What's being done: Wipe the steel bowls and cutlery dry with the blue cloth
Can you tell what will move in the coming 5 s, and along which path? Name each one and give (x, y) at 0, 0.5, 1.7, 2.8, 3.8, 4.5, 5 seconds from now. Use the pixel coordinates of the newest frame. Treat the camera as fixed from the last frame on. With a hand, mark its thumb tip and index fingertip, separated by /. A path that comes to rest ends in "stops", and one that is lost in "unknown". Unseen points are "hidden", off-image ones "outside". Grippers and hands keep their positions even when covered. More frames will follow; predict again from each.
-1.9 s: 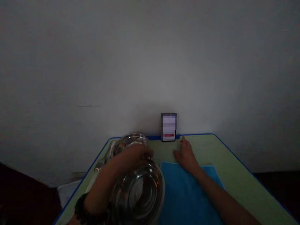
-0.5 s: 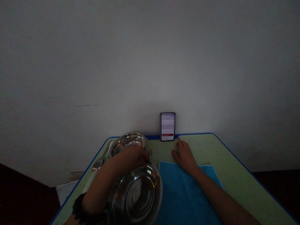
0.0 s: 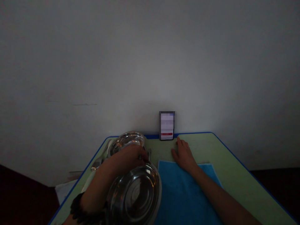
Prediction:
steel bowl: (135, 194) (136, 194) (135, 195) (135, 196) (135, 196) (137, 194) (145, 191)
left hand: (142, 164)/(148, 167) (143, 164)/(149, 166) (144, 163)/(149, 166) (144, 163)/(149, 166) (143, 164)/(148, 166) (148, 160)/(149, 162) (149, 155)/(153, 157)

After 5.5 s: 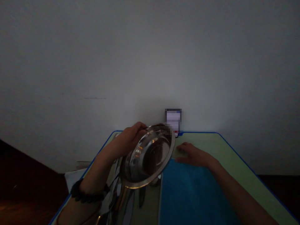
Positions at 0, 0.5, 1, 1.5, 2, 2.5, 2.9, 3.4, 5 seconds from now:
steel bowl: (149, 156) (155, 163) (174, 190) (182, 168) (180, 176) (185, 188) (178, 186) (180, 185) (183, 173)
blue cloth: (195, 192) (205, 176) (211, 133) (199, 147) (184, 164) (195, 173) (190, 172) (192, 171) (197, 171)
left hand: (146, 132)/(147, 132) (148, 134)/(148, 135) (164, 162)/(167, 160) (174, 175)/(175, 171) (173, 178)/(161, 162) (173, 182)/(168, 163) (167, 176)/(164, 161) (172, 185)/(168, 164) (178, 183)/(170, 159)
right hand: (177, 159)/(176, 150) (191, 148)/(185, 148) (221, 116)/(220, 118) (204, 165)/(197, 141) (193, 167)/(197, 147) (202, 160)/(200, 163) (195, 164)/(192, 160) (194, 164)/(192, 160) (198, 159)/(197, 160)

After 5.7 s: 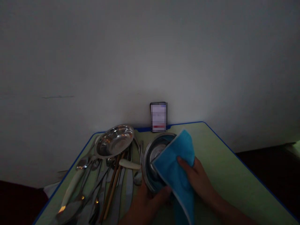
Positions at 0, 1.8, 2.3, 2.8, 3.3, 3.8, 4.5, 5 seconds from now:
steel bowl: (165, 164) hidden (171, 180) (170, 176) (161, 165) (169, 177) (167, 175) (167, 168)
blue cloth: (178, 167) (185, 167) (179, 164) (177, 173) (170, 162) (179, 176) (178, 172) (175, 166)
right hand: (181, 157)/(177, 157) (186, 153)/(191, 135) (168, 192)/(168, 163) (173, 207)/(155, 198) (182, 173)/(176, 166) (182, 157)/(182, 152) (178, 160)/(176, 156) (182, 156)/(180, 150)

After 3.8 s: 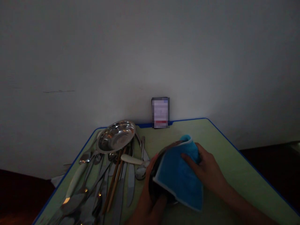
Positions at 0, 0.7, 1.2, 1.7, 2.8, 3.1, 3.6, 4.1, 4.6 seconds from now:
steel bowl: (171, 173) (169, 171) (168, 164) (167, 168) (161, 150) (159, 152) (163, 156) (159, 134) (160, 127)
blue cloth: (181, 172) (179, 168) (176, 162) (174, 167) (171, 150) (170, 151) (173, 152) (168, 130) (173, 129)
left hand: (165, 186)/(156, 157) (165, 177)/(153, 157) (156, 168)/(151, 153) (156, 170)/(151, 154) (155, 137)/(150, 141) (154, 138)/(149, 143) (155, 136)/(158, 133) (148, 119)/(154, 110) (151, 117)/(156, 114)
right hand: (184, 154)/(184, 148) (180, 156)/(178, 152) (184, 153)/(182, 146) (181, 152)/(178, 151) (174, 137)/(175, 137) (174, 138)/(175, 138) (170, 138)/(168, 134) (175, 115)/(174, 116) (179, 119)/(176, 114)

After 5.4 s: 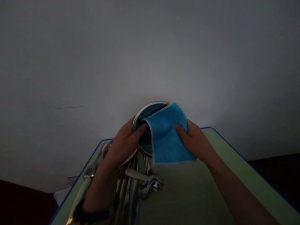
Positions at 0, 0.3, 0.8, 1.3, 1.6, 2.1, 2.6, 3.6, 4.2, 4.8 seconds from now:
steel bowl: (157, 129) (163, 139) (167, 156) (158, 129) (163, 148) (167, 140) (161, 139) (160, 123) (164, 137) (162, 151)
blue cloth: (170, 135) (179, 139) (172, 144) (169, 131) (172, 136) (171, 130) (172, 135) (170, 124) (177, 137) (173, 139)
left hand: (149, 124)/(151, 119) (157, 129)/(155, 140) (156, 138)/(156, 147) (148, 124)/(150, 127) (155, 137)/(157, 142) (152, 133)/(160, 127) (152, 129)/(155, 131) (150, 118)/(151, 110) (158, 141)/(151, 135) (158, 133)/(155, 111)
right hand: (177, 125)/(176, 124) (183, 129)/(179, 124) (175, 131)/(172, 126) (175, 130)/(172, 123) (181, 132)/(175, 129) (178, 122)/(178, 124) (176, 132)/(172, 128) (178, 124)/(176, 118) (178, 131)/(176, 118) (183, 133)/(171, 122)

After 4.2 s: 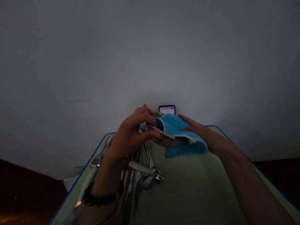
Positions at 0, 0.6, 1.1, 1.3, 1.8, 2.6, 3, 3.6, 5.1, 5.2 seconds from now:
steel bowl: (168, 133) (165, 145) (169, 149) (167, 137) (171, 151) (167, 119) (171, 136) (165, 118) stops
blue cloth: (180, 133) (176, 134) (176, 139) (175, 129) (179, 139) (178, 124) (181, 124) (180, 117) (174, 148) (178, 148)
left hand: (163, 135)/(156, 129) (162, 128)/(160, 107) (164, 131)/(157, 142) (159, 121)/(153, 137) (161, 139)/(164, 141) (157, 121)/(160, 113) (169, 141)/(171, 130) (155, 122)/(157, 112) (151, 116)/(154, 105) (153, 116)/(156, 107)
right hand: (182, 127)/(180, 114) (187, 129)/(175, 118) (177, 124)/(176, 122) (181, 116)/(180, 112) (182, 132)/(174, 128) (181, 121)/(176, 121) (194, 126)/(180, 116) (184, 114)/(180, 113) (174, 128)/(171, 125) (176, 128)/(174, 126)

